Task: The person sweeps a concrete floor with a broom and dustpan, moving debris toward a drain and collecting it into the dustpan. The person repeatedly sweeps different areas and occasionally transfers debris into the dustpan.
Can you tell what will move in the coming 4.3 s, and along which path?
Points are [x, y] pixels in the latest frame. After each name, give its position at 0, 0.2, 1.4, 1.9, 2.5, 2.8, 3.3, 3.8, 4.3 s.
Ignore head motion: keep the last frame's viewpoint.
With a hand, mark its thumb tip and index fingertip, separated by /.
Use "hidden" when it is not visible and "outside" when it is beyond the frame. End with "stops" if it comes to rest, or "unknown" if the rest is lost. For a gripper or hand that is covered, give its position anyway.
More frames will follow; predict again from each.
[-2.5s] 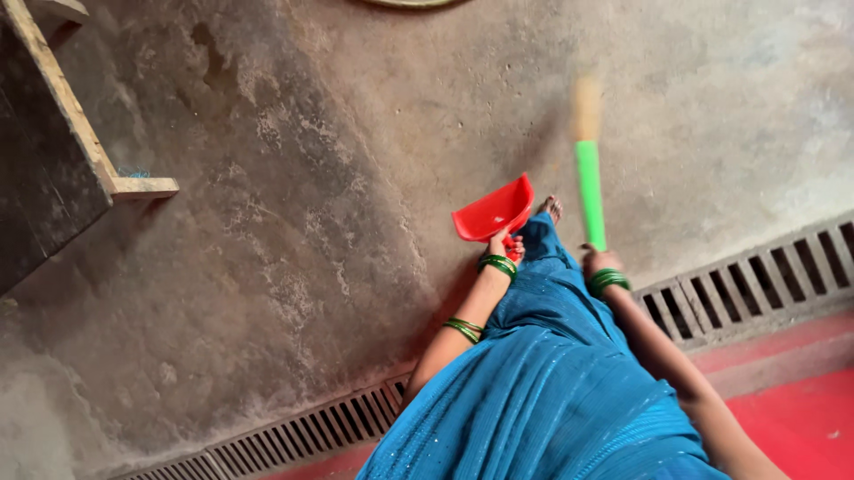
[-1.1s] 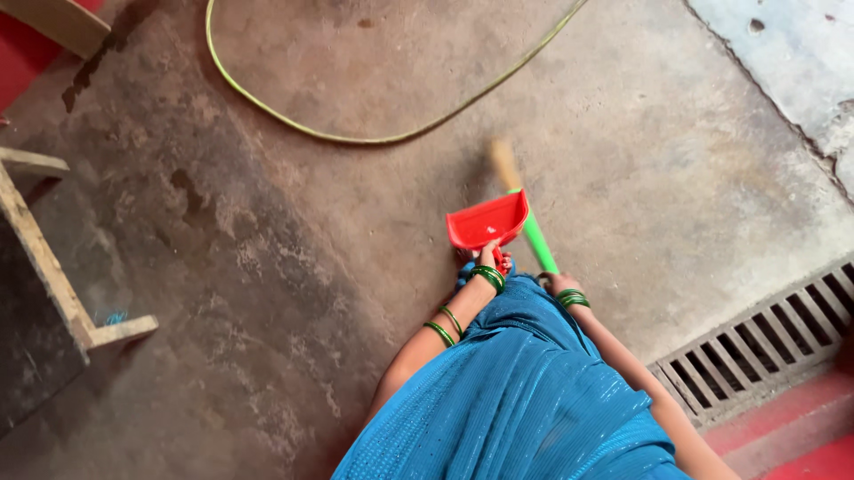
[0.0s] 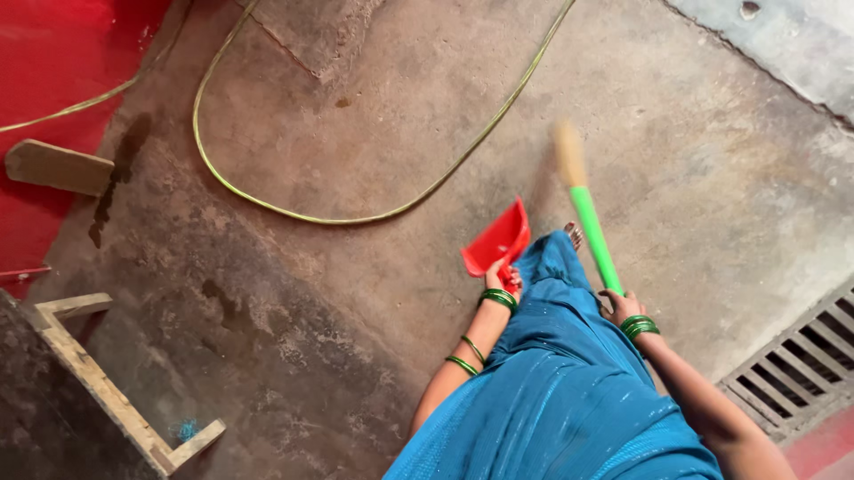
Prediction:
red plastic dustpan: [499, 244] [497, 204] [558, 43] [546, 29] [574, 8] outside outside outside outside
grass broom with green handle: [583, 207] [541, 205] [573, 73] [669, 40] [587, 36] outside outside outside [715, 31]
left hand: [501, 247]/[509, 258] [506, 222]/[513, 232] [566, 63]/[567, 74] [555, 43]/[556, 54] [582, 18]/[581, 30] outside outside outside [589, 6]/[592, 21]
right hand: [596, 298]/[595, 281] [612, 269]/[598, 265] [591, 131]/[586, 123] [639, 112]/[639, 108] [612, 78]/[610, 80] [714, 55]/[706, 55] [749, 7]/[746, 8] [655, 33]/[645, 33] [681, 86]/[679, 83]

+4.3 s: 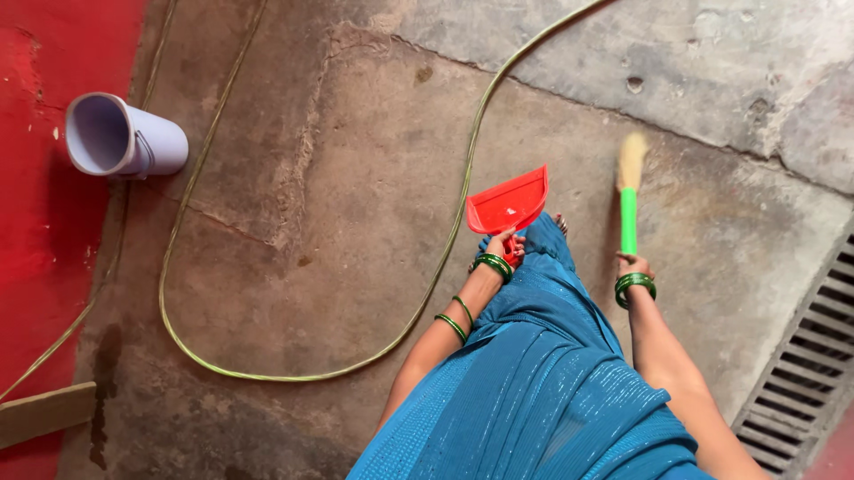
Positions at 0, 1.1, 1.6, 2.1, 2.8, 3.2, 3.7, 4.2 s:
red plastic dustpan: [508, 205] [508, 303] [510, 341] [496, 380] [433, 411] [453, 412] [461, 405] [486, 374]
grass broom with green handle: [628, 200] [615, 306] [556, 318] [558, 354] [475, 401] [527, 410] [524, 379] [517, 386]
left hand: [515, 218]/[522, 230] [524, 323]/[528, 331] [526, 366]/[533, 378] [511, 396]/[518, 411] [455, 426]/[463, 437] [471, 428]/[479, 441] [479, 421]/[487, 434] [505, 389]/[513, 403]
right hand: [618, 252]/[615, 247] [603, 363]/[600, 350] [559, 402]/[556, 391] [572, 427]/[566, 417] [494, 460]/[491, 449] [539, 475]/[535, 462] [518, 453]/[517, 441] [552, 450]/[545, 436]

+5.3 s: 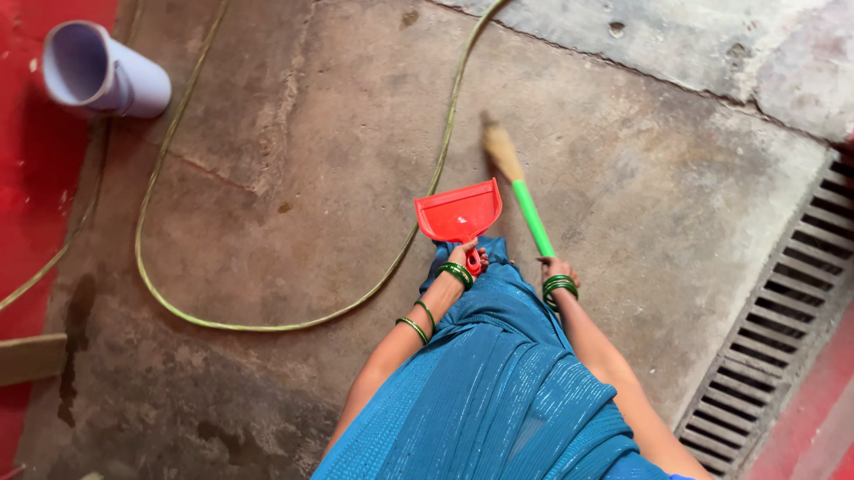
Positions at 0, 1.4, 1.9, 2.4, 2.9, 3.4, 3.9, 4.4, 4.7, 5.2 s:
red plastic dustpan: [459, 215] [483, 92] [504, 38] [539, 2] outside outside outside outside outside outside
grass broom with green handle: [522, 192] [584, 84] outside outside outside outside outside outside outside outside
left hand: [478, 230]/[486, 244] [501, 108]/[505, 120] [522, 57]/[528, 71] [555, 21]/[560, 34] outside/[569, 4] outside outside outside outside outside
right hand: [540, 258]/[536, 253] [558, 137]/[560, 131] [559, 73]/[557, 72] [655, 38]/[652, 35] [614, 21]/[611, 14] outside outside outside outside outside

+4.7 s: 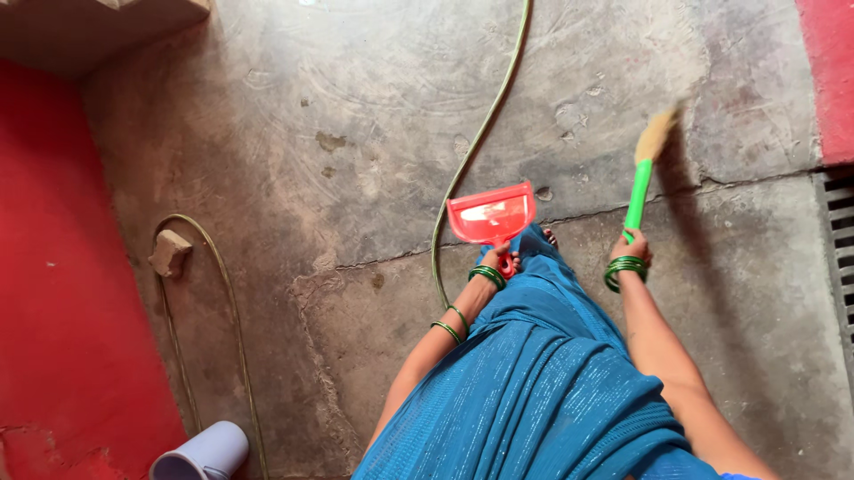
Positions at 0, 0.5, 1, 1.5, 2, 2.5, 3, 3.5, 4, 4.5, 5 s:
red plastic dustpan: [492, 216] [495, 201] [512, 114] [514, 79] [526, 67] outside outside outside outside outside outside
grass broom with green handle: [642, 173] [558, 142] [653, 101] [543, 50] [646, 38] outside outside outside outside outside outside
left hand: [512, 233]/[519, 246] [515, 217]/[521, 229] [527, 137]/[532, 146] [527, 98]/[529, 107] [539, 85]/[540, 93] [562, 0]/[567, 15] outside outside outside outside outside
right hand: [619, 230]/[625, 221] [588, 209]/[588, 199] [623, 164]/[635, 154] [559, 126]/[560, 120] [612, 98]/[622, 89] [604, 2]/outside [700, 12]/[702, 5] outside outside outside outside

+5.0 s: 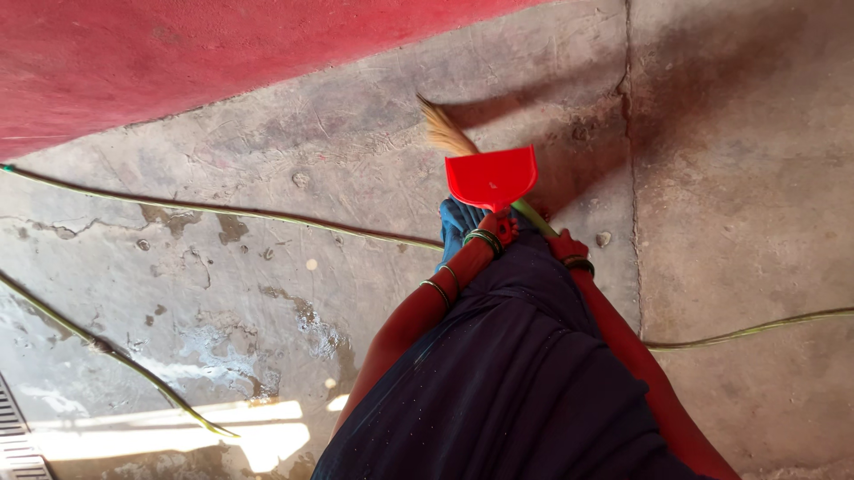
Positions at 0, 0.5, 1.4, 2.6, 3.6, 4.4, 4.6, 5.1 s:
red plastic dustpan: [492, 179] [519, 183] [506, 185] [602, 135] [588, 130] [510, 123] [520, 129] [539, 105]
grass broom with green handle: [488, 171] [623, 152] [577, 101] [679, 178] [592, 140] [504, 180] [478, 204] [460, 160]
left hand: [509, 201]/[513, 207] [536, 202]/[537, 207] [527, 204]/[536, 217] [616, 161]/[613, 168] [563, 152]/[560, 151] [482, 131]/[472, 131] [488, 136]/[480, 134] [505, 112]/[502, 107]
right hand: [545, 243]/[540, 232] [608, 241]/[609, 228] [601, 181]/[598, 169] [660, 266]/[659, 257] [519, 188]/[539, 195] [414, 163]/[414, 191] [392, 139]/[397, 166] [427, 106]/[422, 122]

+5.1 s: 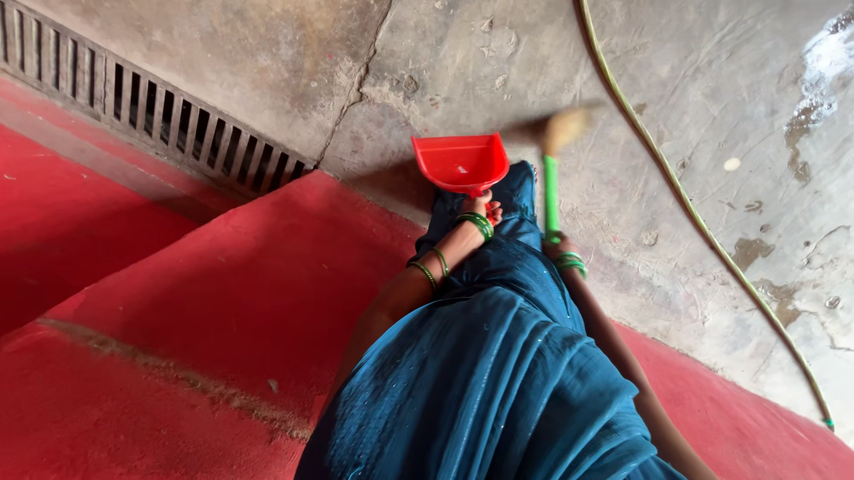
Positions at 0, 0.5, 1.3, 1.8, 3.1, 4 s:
red plastic dustpan: [462, 164] [424, 160] [406, 150] [433, 125] [538, 26] [543, 133]
grass broom with green handle: [550, 171] [458, 108] [460, 106] [487, 40] [616, 55] [634, 210]
left hand: [492, 183]/[489, 187] [455, 172]/[459, 178] [432, 151]/[437, 153] [457, 131]/[462, 133] [536, 71]/[538, 77] [539, 171]/[537, 175]
right hand: [540, 234]/[551, 224] [504, 208]/[512, 180] [486, 175]/[498, 158] [521, 145]/[537, 122] [588, 141]/[600, 130] [564, 239]/[570, 247]

